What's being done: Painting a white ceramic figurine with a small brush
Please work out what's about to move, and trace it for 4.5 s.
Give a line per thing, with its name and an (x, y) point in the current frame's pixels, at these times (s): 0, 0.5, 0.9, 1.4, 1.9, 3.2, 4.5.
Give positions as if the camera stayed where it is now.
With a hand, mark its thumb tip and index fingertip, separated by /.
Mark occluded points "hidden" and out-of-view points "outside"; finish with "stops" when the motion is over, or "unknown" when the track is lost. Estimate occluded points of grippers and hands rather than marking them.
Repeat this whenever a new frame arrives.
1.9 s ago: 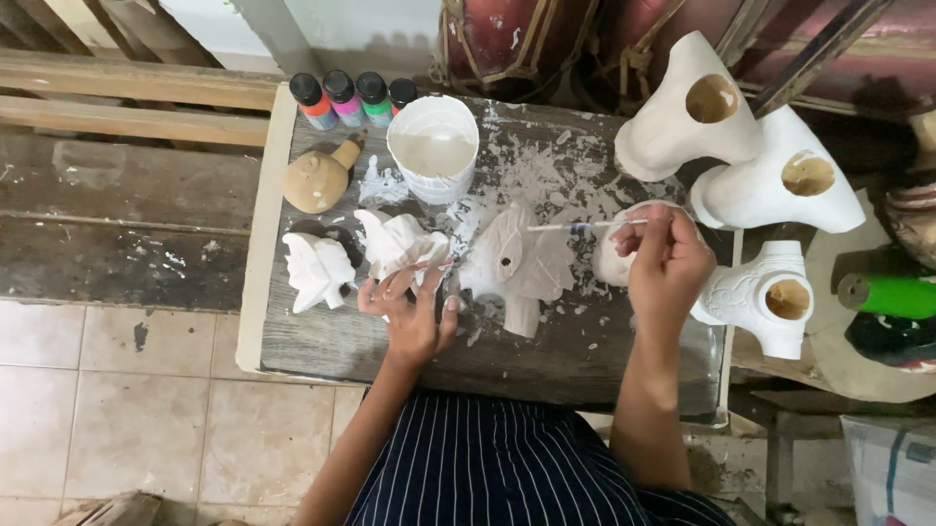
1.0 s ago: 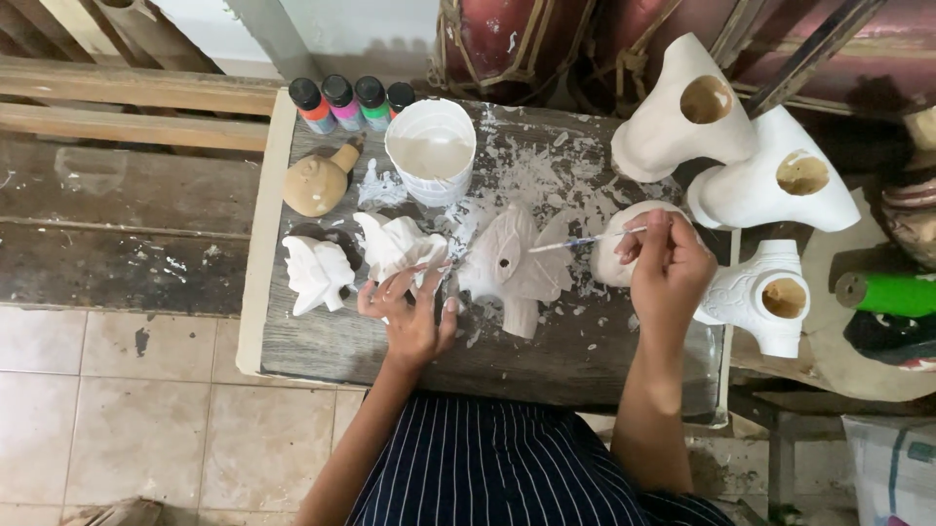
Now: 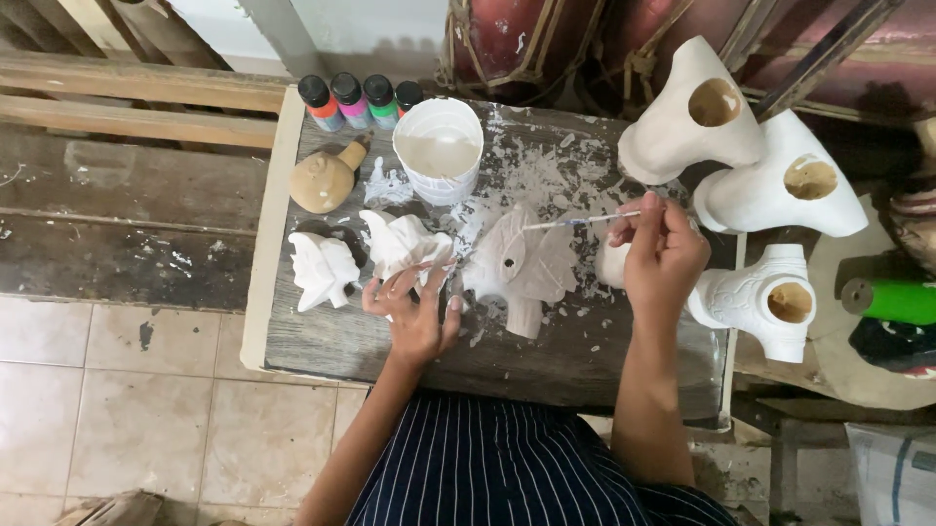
right hand: (652, 195)/(621, 213) (652, 190)/(620, 211) (652, 191)/(619, 210) (636, 188)/(605, 207) (629, 186)/(599, 210) (637, 189)/(607, 212) (654, 191)/(621, 211)

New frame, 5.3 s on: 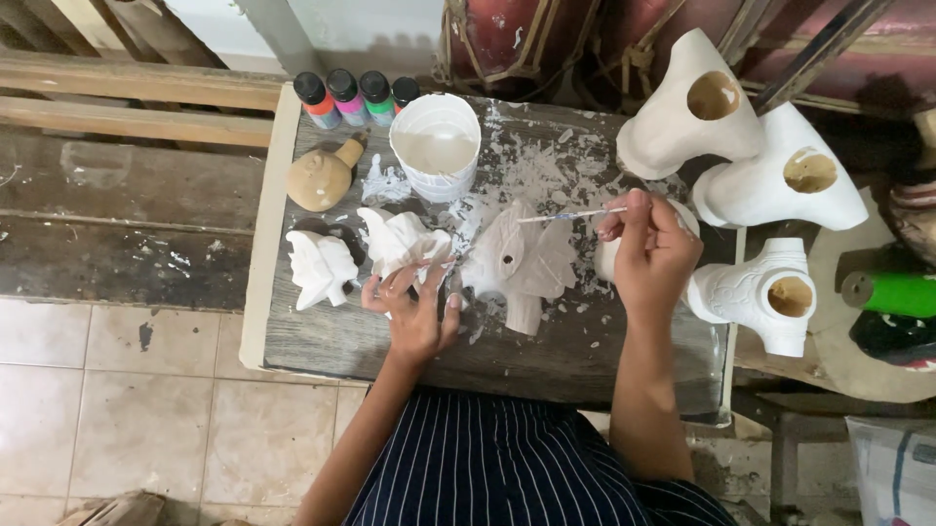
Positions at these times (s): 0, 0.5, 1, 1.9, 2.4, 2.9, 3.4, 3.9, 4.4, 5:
small thin paintbrush: (573, 215) (556, 230) (554, 231) (567, 214) (551, 229) (558, 232) (576, 227) (583, 230) (586, 238) (594, 209)
right hand: (639, 190)/(606, 212) (608, 196)/(582, 220) (607, 194)/(581, 218) (624, 189)/(594, 208) (609, 199)/(581, 221) (617, 198)/(590, 222) (638, 196)/(606, 220) (654, 198)/(623, 220) (663, 198)/(628, 226) (667, 195)/(631, 210)

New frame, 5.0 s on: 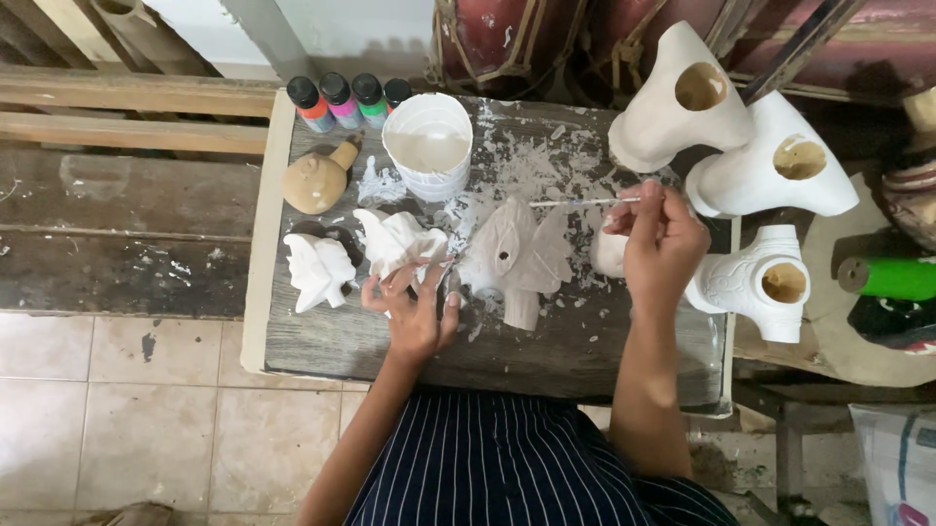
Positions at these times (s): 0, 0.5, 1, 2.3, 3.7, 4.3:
small thin paintbrush: (586, 202) (586, 195) (586, 202) (581, 186) (571, 206) (566, 209)
right hand: (657, 185)/(623, 201) (649, 180)/(621, 192) (642, 177)/(612, 198) (640, 167)/(607, 187) (629, 175)/(600, 200) (624, 176)/(592, 201)

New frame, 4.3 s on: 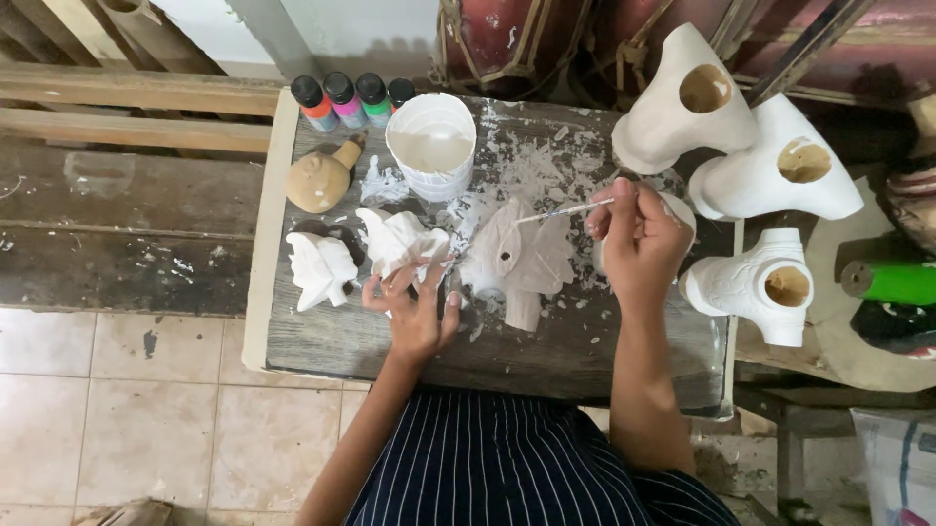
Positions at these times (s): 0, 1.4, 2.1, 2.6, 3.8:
small thin paintbrush: (567, 210) (540, 245) (544, 230) (538, 245) (524, 245)
right hand: (626, 178)/(594, 203) (585, 220)/(562, 240) (593, 217)/(567, 229) (585, 231)/(561, 246) (567, 225)/(545, 243)

